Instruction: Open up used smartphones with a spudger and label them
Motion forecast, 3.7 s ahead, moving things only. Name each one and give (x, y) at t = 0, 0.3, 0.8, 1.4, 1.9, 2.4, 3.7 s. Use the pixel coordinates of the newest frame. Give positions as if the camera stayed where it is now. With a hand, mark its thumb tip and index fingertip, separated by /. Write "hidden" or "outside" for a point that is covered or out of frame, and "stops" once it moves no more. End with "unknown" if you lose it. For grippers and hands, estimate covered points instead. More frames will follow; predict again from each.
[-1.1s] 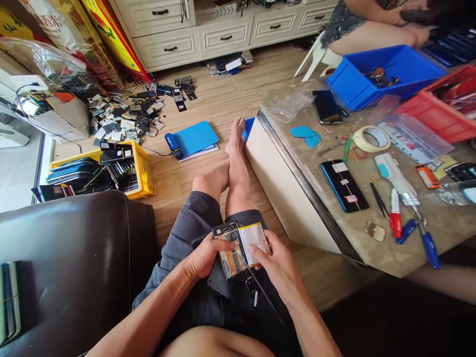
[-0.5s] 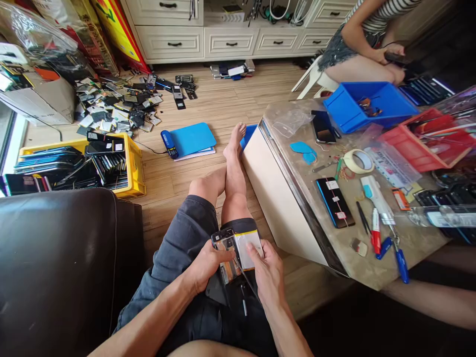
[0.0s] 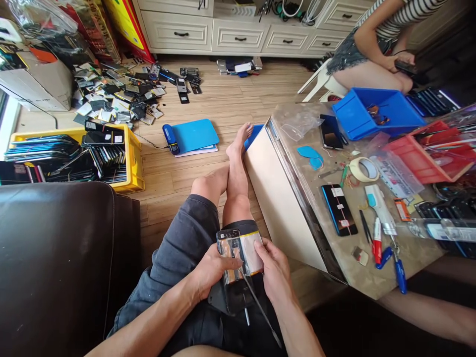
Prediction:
opened black smartphone: (231, 257) (232, 257) (231, 255) (234, 261) (227, 257) (212, 245) (206, 240)
silver phone battery with yellow edge: (252, 253) (256, 253) (246, 250) (250, 259) (267, 232) (270, 216) (205, 163)
long thin spudger: (260, 307) (257, 306) (255, 304) (264, 314) (262, 309) (243, 283) (220, 259)
left hand: (248, 260)/(248, 249) (247, 261)/(247, 250) (247, 260)/(246, 246) (247, 266)/(245, 258) (238, 259)/(239, 239) (221, 246)/(226, 229) (208, 247)/(219, 226)
right hand: (255, 240)/(250, 240) (258, 243)/(254, 240) (239, 247)/(242, 225) (248, 249)/(241, 232) (274, 227)/(266, 226) (261, 209)/(267, 215) (184, 134)/(187, 133)

